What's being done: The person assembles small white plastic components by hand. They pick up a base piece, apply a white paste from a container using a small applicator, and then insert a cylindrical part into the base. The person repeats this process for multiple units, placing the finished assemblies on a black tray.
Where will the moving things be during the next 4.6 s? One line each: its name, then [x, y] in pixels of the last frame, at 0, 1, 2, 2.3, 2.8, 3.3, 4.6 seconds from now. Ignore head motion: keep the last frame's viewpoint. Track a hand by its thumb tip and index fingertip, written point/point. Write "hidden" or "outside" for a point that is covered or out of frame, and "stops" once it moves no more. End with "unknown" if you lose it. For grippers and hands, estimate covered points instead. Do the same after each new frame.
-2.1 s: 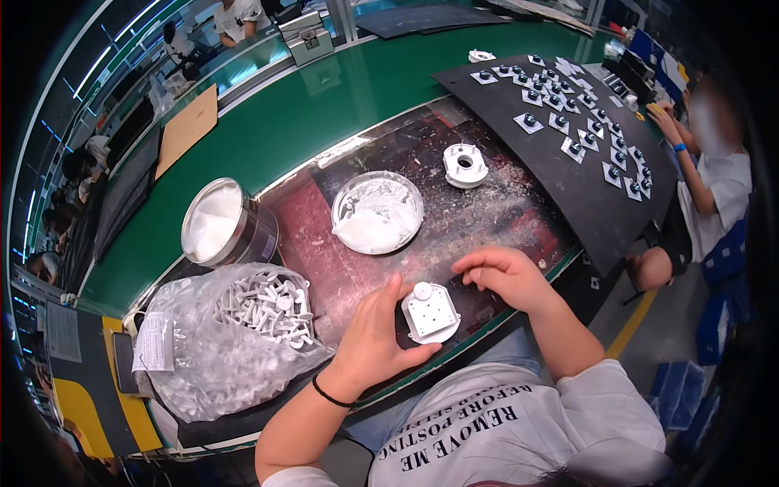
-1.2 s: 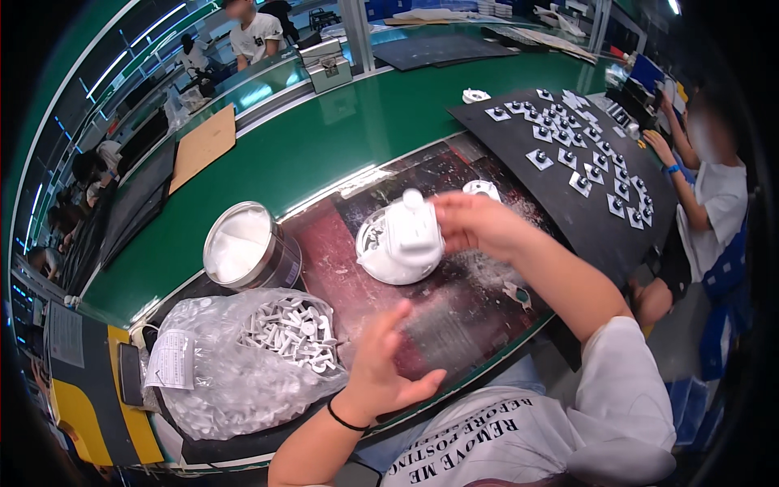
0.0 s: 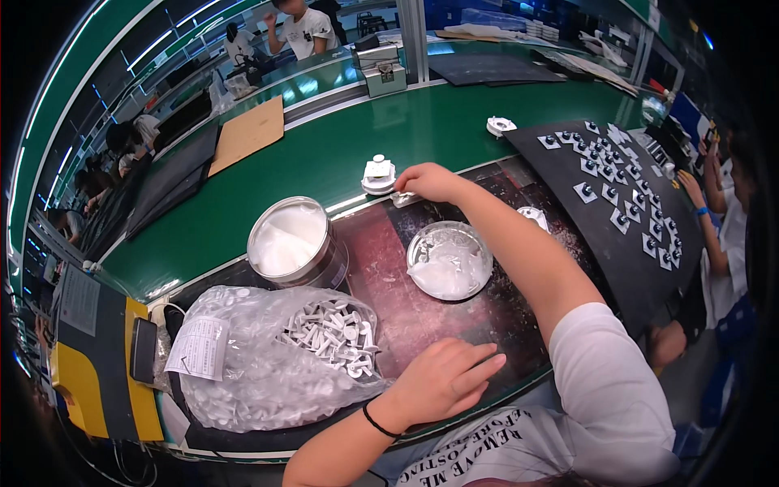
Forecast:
round white plastic base: [500, 125] [472, 132] [483, 368] [488, 368] [487, 368] [486, 367] [480, 375]
square white board with black knob: [585, 191] [585, 191] [585, 191] [585, 191] [585, 191] [583, 195] [470, 347]
left hand: [480, 385]/[503, 354] [472, 377]/[490, 349] [452, 364]/[468, 344] [443, 362]/[459, 340] [442, 360]/[460, 340] [447, 361]/[463, 344] [449, 358]/[457, 355]
right hand: [405, 188]/[395, 188] [479, 147]/[480, 135] [472, 338]/[469, 338] [522, 309]/[521, 291] [576, 199]/[594, 185] [576, 204]/[591, 188] [481, 362]/[481, 314]

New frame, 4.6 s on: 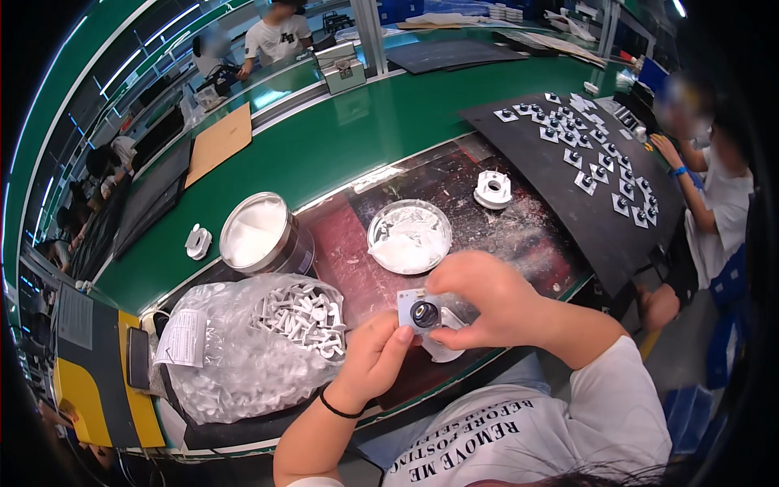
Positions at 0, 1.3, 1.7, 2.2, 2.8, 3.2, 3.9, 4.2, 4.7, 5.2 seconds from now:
square white board with black knob: [419, 312] [432, 334] [435, 338] [438, 336] [438, 335] [440, 336] [443, 335] stops
left hand: [409, 329]/[419, 327] [449, 363]/[422, 279] [449, 365]/[426, 282] [448, 366]/[427, 282] [446, 362]/[430, 282] [447, 364]/[430, 283] [445, 365]/[431, 287] [359, 326]/[350, 309] [319, 314]/[313, 310] [307, 323]/[307, 313]
right hand: [440, 331]/[429, 280] [461, 352]/[440, 333] [467, 352]/[447, 338] [471, 349]/[452, 339] [470, 350]/[453, 340] [469, 350]/[451, 339] [465, 363]/[457, 346] [479, 354]/[470, 336] [492, 331]/[486, 321] [508, 311]/[505, 302]

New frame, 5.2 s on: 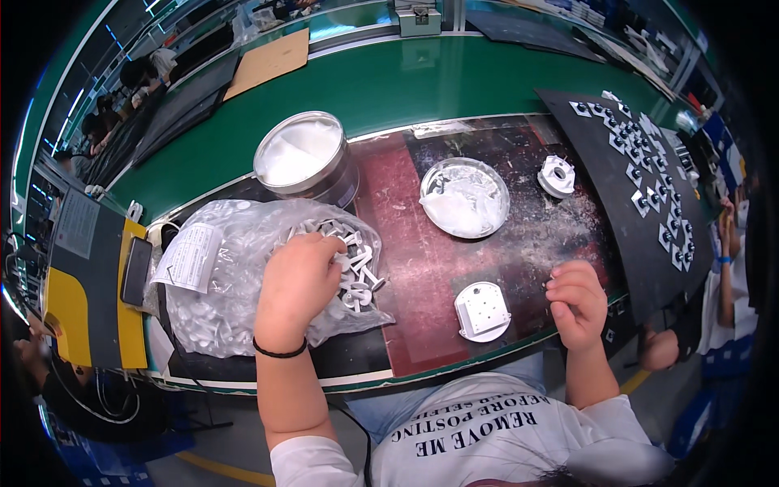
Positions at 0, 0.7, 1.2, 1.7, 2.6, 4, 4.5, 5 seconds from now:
small white plastic peg: hidden [371, 226] [465, 299] [509, 224] [502, 220] [501, 227] stops
left hand: [334, 263]/[337, 252] [360, 234]/[359, 232] [450, 294]/[451, 290] [435, 269]/[439, 245] [436, 270]/[439, 251] [416, 266]/[418, 251] stops
right hand: [549, 305]/[550, 295] [545, 292]/[549, 277] [486, 297]/[478, 284] [517, 244]/[519, 229] [512, 227]/[512, 219] [612, 285]/[631, 263] [653, 294]/[670, 285] [662, 310]/[656, 303]

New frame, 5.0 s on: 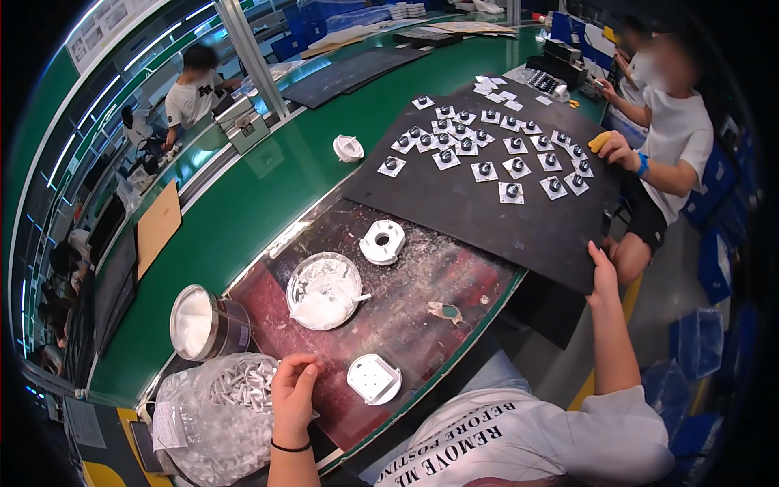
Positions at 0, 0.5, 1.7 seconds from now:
large flat black tray: [486, 177] [510, 172] [511, 174]
right hand: [590, 241]/[583, 238] [601, 247]/[592, 240] [518, 336]/[501, 342]

